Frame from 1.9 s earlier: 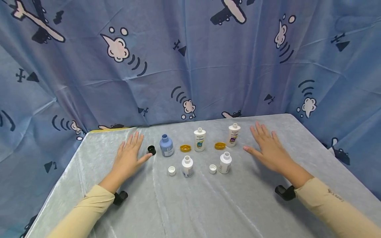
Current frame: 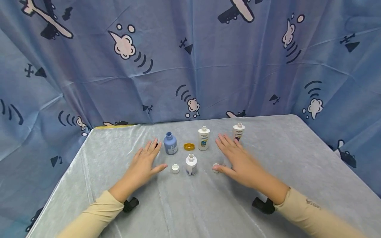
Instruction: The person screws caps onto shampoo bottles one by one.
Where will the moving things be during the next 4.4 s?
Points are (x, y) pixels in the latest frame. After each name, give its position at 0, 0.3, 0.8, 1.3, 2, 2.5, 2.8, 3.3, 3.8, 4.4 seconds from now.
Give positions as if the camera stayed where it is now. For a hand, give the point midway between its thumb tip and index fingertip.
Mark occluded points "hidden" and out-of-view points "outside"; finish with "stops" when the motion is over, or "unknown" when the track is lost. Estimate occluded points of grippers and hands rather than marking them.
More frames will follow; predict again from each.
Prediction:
small white bottle: (191, 165) (191, 165) (191, 165) (191, 165) (191, 165) (191, 165) (191, 165) (191, 165) (194, 161) (201, 147)
white screw cap: (175, 169) (175, 169) (175, 169) (175, 169) (175, 169) (175, 168) (175, 168) (176, 168) (175, 162) (178, 147)
left hand: (171, 153) (175, 155) (180, 159) (184, 163) (184, 164) (185, 166) (186, 166) (185, 168) (185, 163) (187, 148)
right hand: (220, 153) (213, 156) (203, 159) (200, 160) (199, 161) (197, 160) (197, 161) (197, 161) (199, 157) (205, 143)

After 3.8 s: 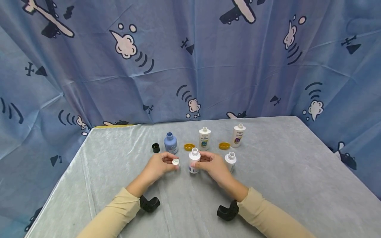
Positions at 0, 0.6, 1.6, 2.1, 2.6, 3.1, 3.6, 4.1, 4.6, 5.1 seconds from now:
small white bottle: (194, 161) (201, 147) (204, 148) (203, 149) (202, 151) (202, 152) (201, 153) (199, 155) (199, 157) (198, 158)
white screw cap: (176, 162) (178, 148) (181, 137) (186, 140) (185, 140) (184, 140) (184, 139) (184, 140) (186, 144) (188, 146)
left hand: (185, 163) (187, 148) (189, 137) (193, 141) (193, 140) (192, 139) (191, 139) (191, 138) (196, 141) (198, 143)
right hand: (200, 158) (206, 144) (208, 143) (208, 145) (206, 146) (206, 147) (204, 148) (202, 151) (201, 152) (200, 154)

